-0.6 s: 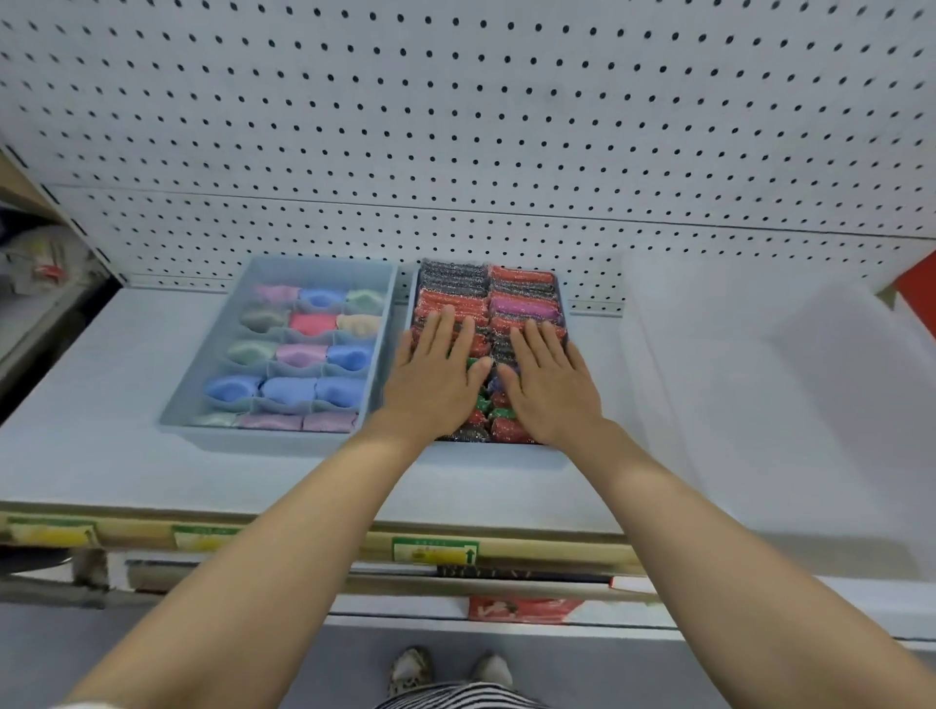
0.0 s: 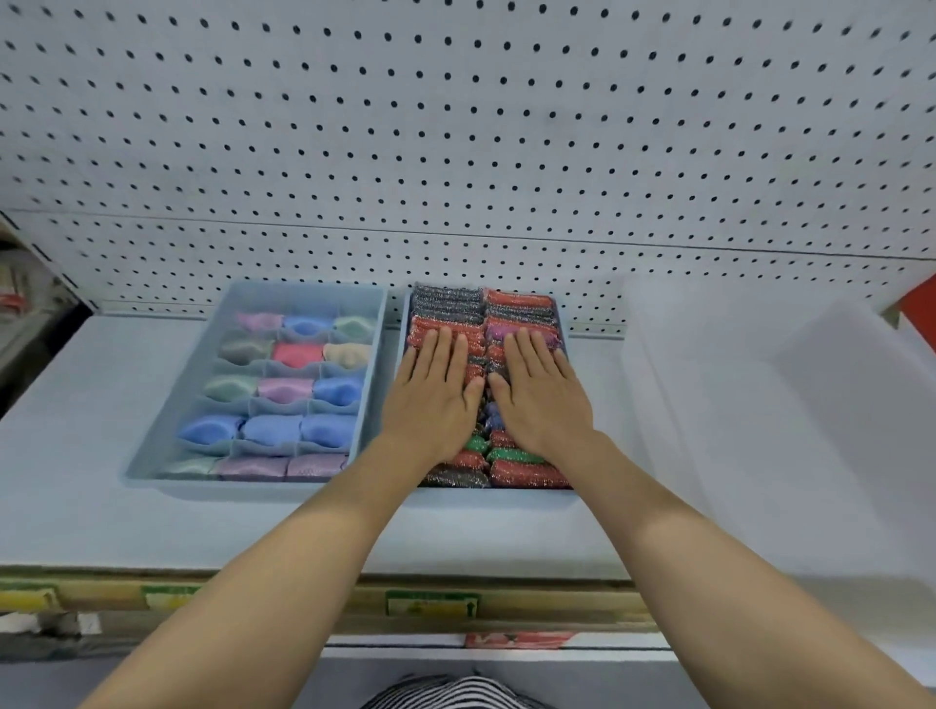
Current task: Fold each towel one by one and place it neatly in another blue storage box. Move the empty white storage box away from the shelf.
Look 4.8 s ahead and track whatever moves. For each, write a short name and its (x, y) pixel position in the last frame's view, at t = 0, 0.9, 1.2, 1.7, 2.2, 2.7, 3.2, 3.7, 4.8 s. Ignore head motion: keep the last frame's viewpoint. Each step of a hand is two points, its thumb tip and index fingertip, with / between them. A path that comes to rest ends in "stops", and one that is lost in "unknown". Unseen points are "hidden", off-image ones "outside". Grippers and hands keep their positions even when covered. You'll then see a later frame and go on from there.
white plastic storage box: (804, 453) (804, 453) (804, 453) (804, 453) (804, 453) (804, 453) (804, 453) (804, 453) (759, 456)
blue box of glittery folded towels: (486, 389) (486, 389) (486, 389) (486, 389) (486, 389) (477, 390) (456, 392) (450, 392) (498, 414)
left hand: (475, 372)/(457, 328) (468, 319)/(455, 284) (468, 320)/(454, 289) (465, 322)/(451, 290) (468, 360)/(456, 319) (463, 403)/(444, 354) (440, 423)/(423, 374) (433, 425)/(413, 379) (709, 414)/(655, 406)
right hand: (498, 371)/(514, 331) (493, 316)/(506, 285) (486, 322)/(495, 294) (493, 324)/(506, 295) (490, 357)/(503, 319) (494, 393)/(512, 352) (482, 403)/(503, 361) (468, 410)/(490, 366) outside

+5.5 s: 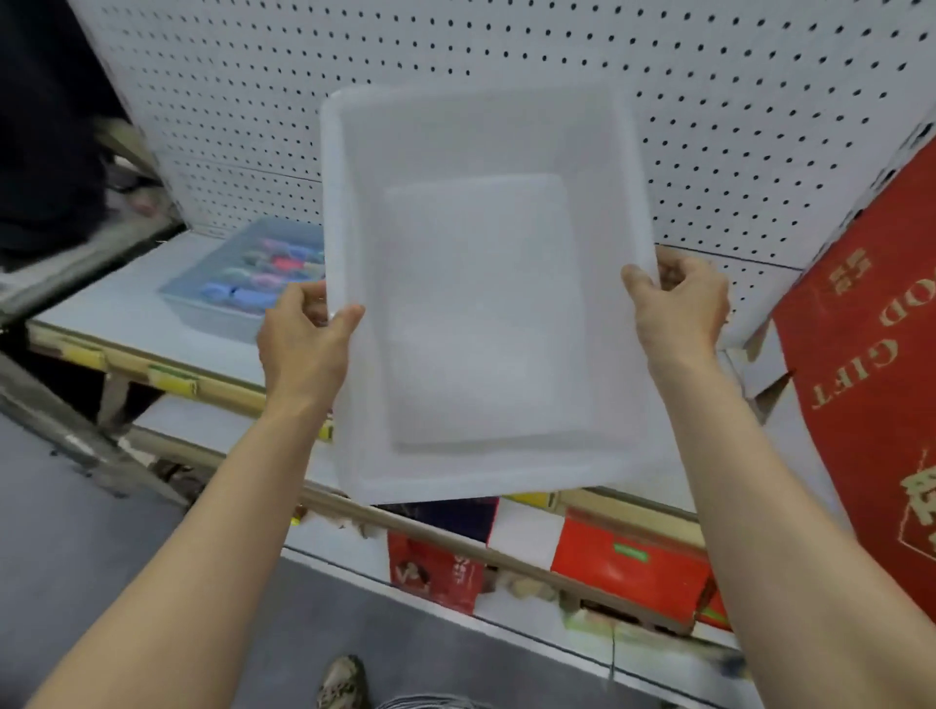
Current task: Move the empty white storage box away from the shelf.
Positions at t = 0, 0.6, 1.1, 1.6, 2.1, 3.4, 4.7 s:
white plastic storage box: (490, 292) (20, 416) outside outside outside outside outside
left hand: (356, 301)/(335, 289) outside outside outside outside outside outside
right hand: (628, 267)/(639, 255) (150, 322)/(157, 307) outside outside outside outside outside

